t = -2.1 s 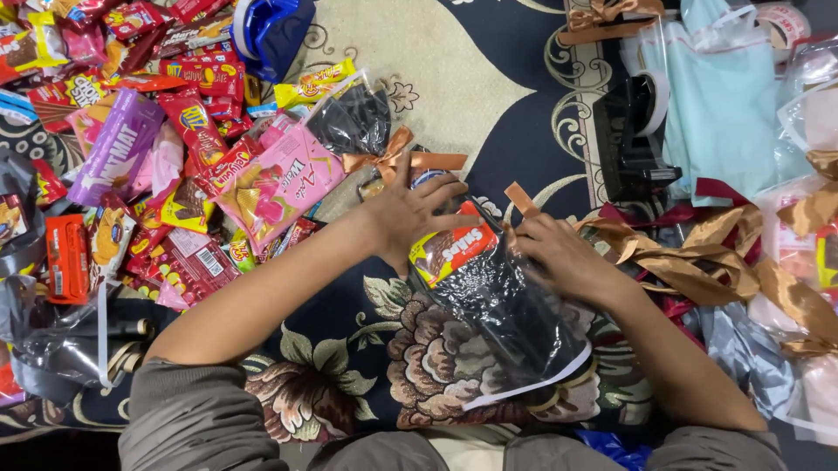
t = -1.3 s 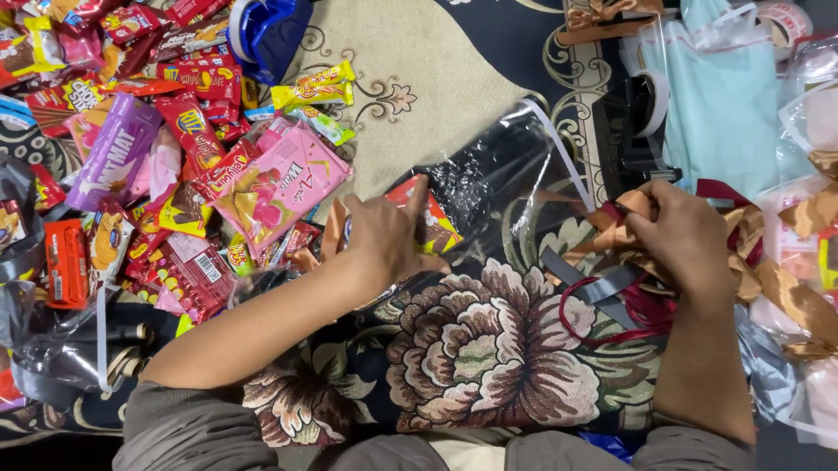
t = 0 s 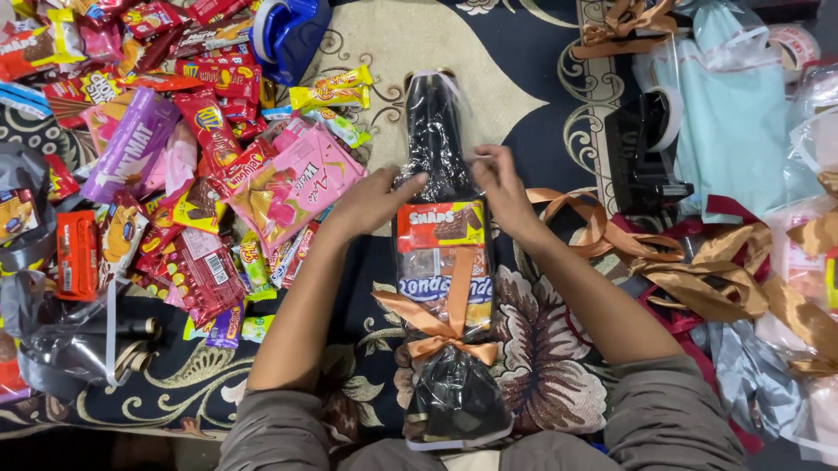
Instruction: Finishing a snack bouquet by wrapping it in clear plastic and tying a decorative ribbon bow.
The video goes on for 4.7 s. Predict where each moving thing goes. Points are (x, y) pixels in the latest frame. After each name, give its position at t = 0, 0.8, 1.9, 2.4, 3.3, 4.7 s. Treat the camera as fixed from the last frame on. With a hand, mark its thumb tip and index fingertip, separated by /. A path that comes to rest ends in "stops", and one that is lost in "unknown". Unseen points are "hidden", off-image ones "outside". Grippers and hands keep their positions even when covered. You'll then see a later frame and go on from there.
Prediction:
left hand: (427, 178)/(399, 183) (399, 141)/(406, 120) (407, 144)/(407, 131) (368, 157)/(387, 155) (413, 179)/(407, 146) (424, 177)/(443, 191)
right hand: (476, 163)/(478, 149) (489, 136)/(454, 147) (488, 145)/(471, 159) (499, 152)/(483, 146) (471, 163)/(477, 155) (476, 166)/(476, 171)

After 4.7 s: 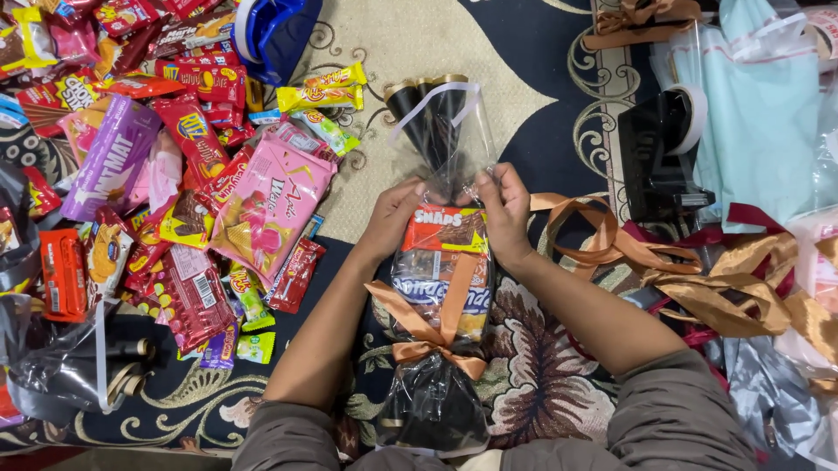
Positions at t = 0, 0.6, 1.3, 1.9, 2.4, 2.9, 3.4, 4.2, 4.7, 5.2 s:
left hand: (422, 188)/(443, 202) (413, 195)/(433, 203) (427, 198)/(415, 142) (429, 199)/(431, 151) (400, 191)/(424, 178) (424, 191)/(418, 169) (429, 202)/(425, 172) (433, 212)/(434, 166) (441, 214)/(438, 164) (442, 206)/(432, 164)
right hand: (478, 176)/(478, 180) (470, 175)/(464, 184) (512, 160)/(449, 178) (503, 156)/(456, 191) (515, 149)/(462, 164) (471, 195)/(460, 182) (447, 210)/(459, 183) (437, 211)/(444, 198) (443, 208)/(450, 194) (434, 222)/(437, 182)

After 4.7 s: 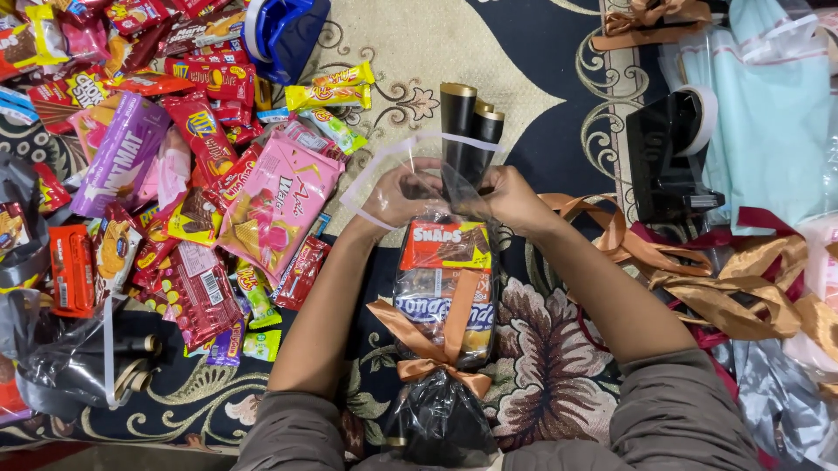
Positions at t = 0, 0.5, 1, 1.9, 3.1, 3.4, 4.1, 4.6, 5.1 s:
left hand: (447, 213)/(444, 163) (449, 205)/(439, 164) (445, 211)/(439, 172) (442, 205)/(441, 193) (423, 203)/(417, 186) (443, 211)/(431, 197) (442, 174)/(429, 158) (437, 197)/(430, 159) (430, 175)/(426, 155)
right hand: (449, 207)/(456, 194) (440, 221)/(444, 181) (438, 220)/(448, 197) (453, 202)/(457, 192) (443, 207)/(443, 199) (438, 206)/(439, 199) (444, 185)/(444, 184) (449, 189)/(440, 192) (497, 179)/(482, 164)

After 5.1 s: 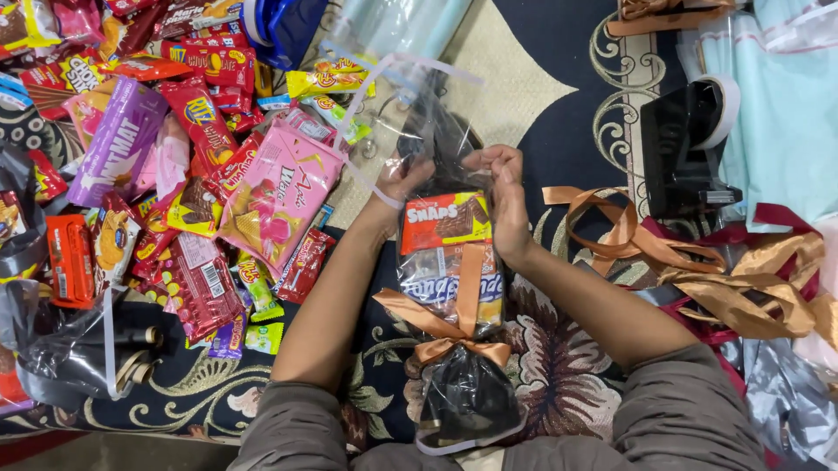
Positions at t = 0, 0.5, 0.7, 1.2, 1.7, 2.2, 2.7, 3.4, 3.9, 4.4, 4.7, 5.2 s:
snack bouquet in black paper and clear plastic: (448, 254) (445, 257) (445, 257) (459, 251) (447, 233) (437, 240) (451, 248) (453, 251) (455, 249) (453, 251) stops
left hand: (436, 166)/(432, 145) (438, 171)/(435, 153) (439, 171)/(442, 153) (438, 167)/(436, 140) (442, 133)/(429, 116) (428, 135)/(409, 123) (455, 156)/(448, 131) (461, 154)/(447, 138) (471, 152)/(460, 132) (476, 152)/(462, 134) (471, 150)/(457, 134) (450, 148)/(420, 148)
right hand: (506, 171)/(490, 155) (421, 280)/(394, 259) (401, 307)/(405, 286) (493, 196)/(447, 187) (504, 220)/(498, 171) (495, 228)/(490, 180) (518, 141)/(501, 137) (492, 161)/(483, 158) (493, 165)/(490, 143) (468, 189)/(474, 170) (472, 191)/(472, 187) (480, 181)/(460, 184)

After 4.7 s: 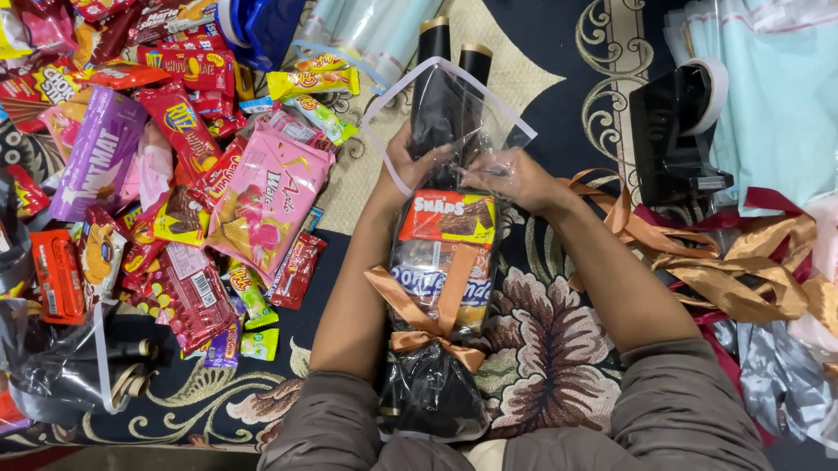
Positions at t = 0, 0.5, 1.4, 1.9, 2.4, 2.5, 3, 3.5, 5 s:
snack bouquet in black paper and clear plastic: (444, 249) (440, 248) (436, 262) stops
left hand: (459, 145)/(444, 129) (437, 144)/(407, 145) (414, 180)/(431, 191) (422, 194)/(435, 189) (442, 197)/(427, 186) (440, 199)/(425, 183) (440, 202)/(428, 168) (436, 205)/(441, 181) (436, 194)/(437, 180)
right hand: (462, 186)/(462, 182) (469, 175)/(450, 180) (471, 193)/(451, 204) (470, 194)/(449, 201) (467, 198)/(451, 197) (467, 197)/(450, 196) (462, 204)/(454, 198) (447, 206)/(443, 175) (447, 196)/(440, 187)

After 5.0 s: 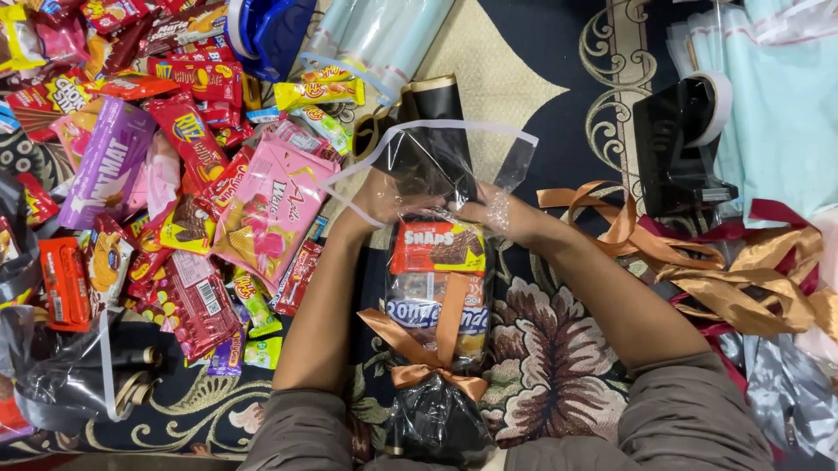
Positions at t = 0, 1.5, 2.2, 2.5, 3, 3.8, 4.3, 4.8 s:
left hand: (438, 206)/(439, 191) (449, 212)/(450, 176) (443, 218)/(438, 207) (442, 217)/(443, 196) (448, 214)/(453, 193) stops
right hand: (449, 207)/(442, 198) (442, 202)/(450, 204) (470, 226)/(455, 192) (466, 224)/(464, 207) (456, 197)/(455, 204) (466, 203)/(460, 203) (458, 214)/(447, 198) (452, 213)/(444, 197)

